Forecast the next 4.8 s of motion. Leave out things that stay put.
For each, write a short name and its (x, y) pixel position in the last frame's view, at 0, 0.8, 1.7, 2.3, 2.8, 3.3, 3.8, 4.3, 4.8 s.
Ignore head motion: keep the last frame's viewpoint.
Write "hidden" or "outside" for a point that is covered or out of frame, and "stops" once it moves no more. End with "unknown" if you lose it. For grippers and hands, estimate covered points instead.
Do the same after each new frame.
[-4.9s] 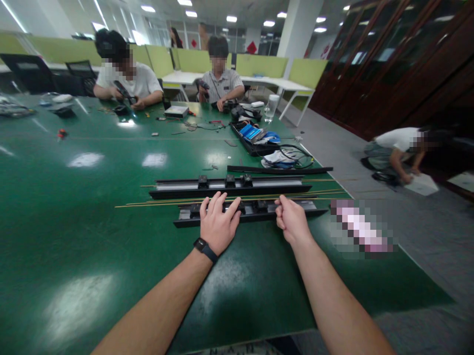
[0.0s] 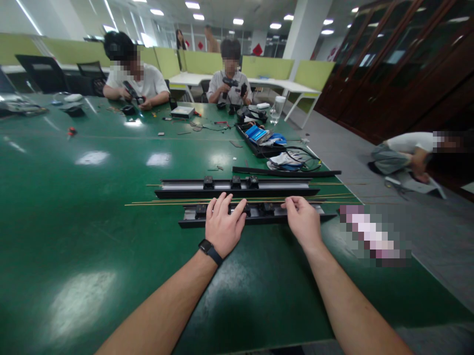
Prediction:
long thin brass rod: (252, 201) (245, 201) (242, 202) (239, 202) (240, 202) (241, 202) (243, 202) (243, 203) (249, 203)

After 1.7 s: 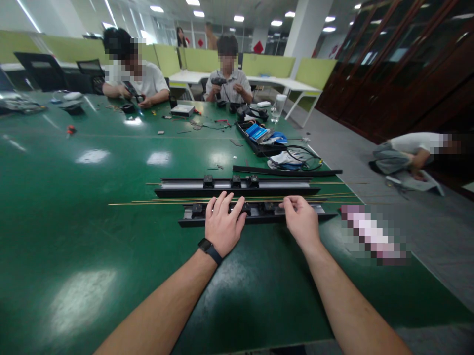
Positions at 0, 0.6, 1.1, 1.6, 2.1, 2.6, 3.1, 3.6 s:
long thin brass rod: (241, 201) (239, 202) (240, 202) (241, 202) (243, 202) (243, 203) (249, 202) (253, 202)

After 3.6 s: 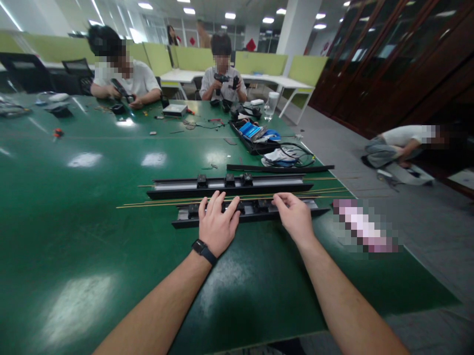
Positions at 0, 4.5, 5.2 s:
long thin brass rod: (244, 200) (256, 198) (261, 198)

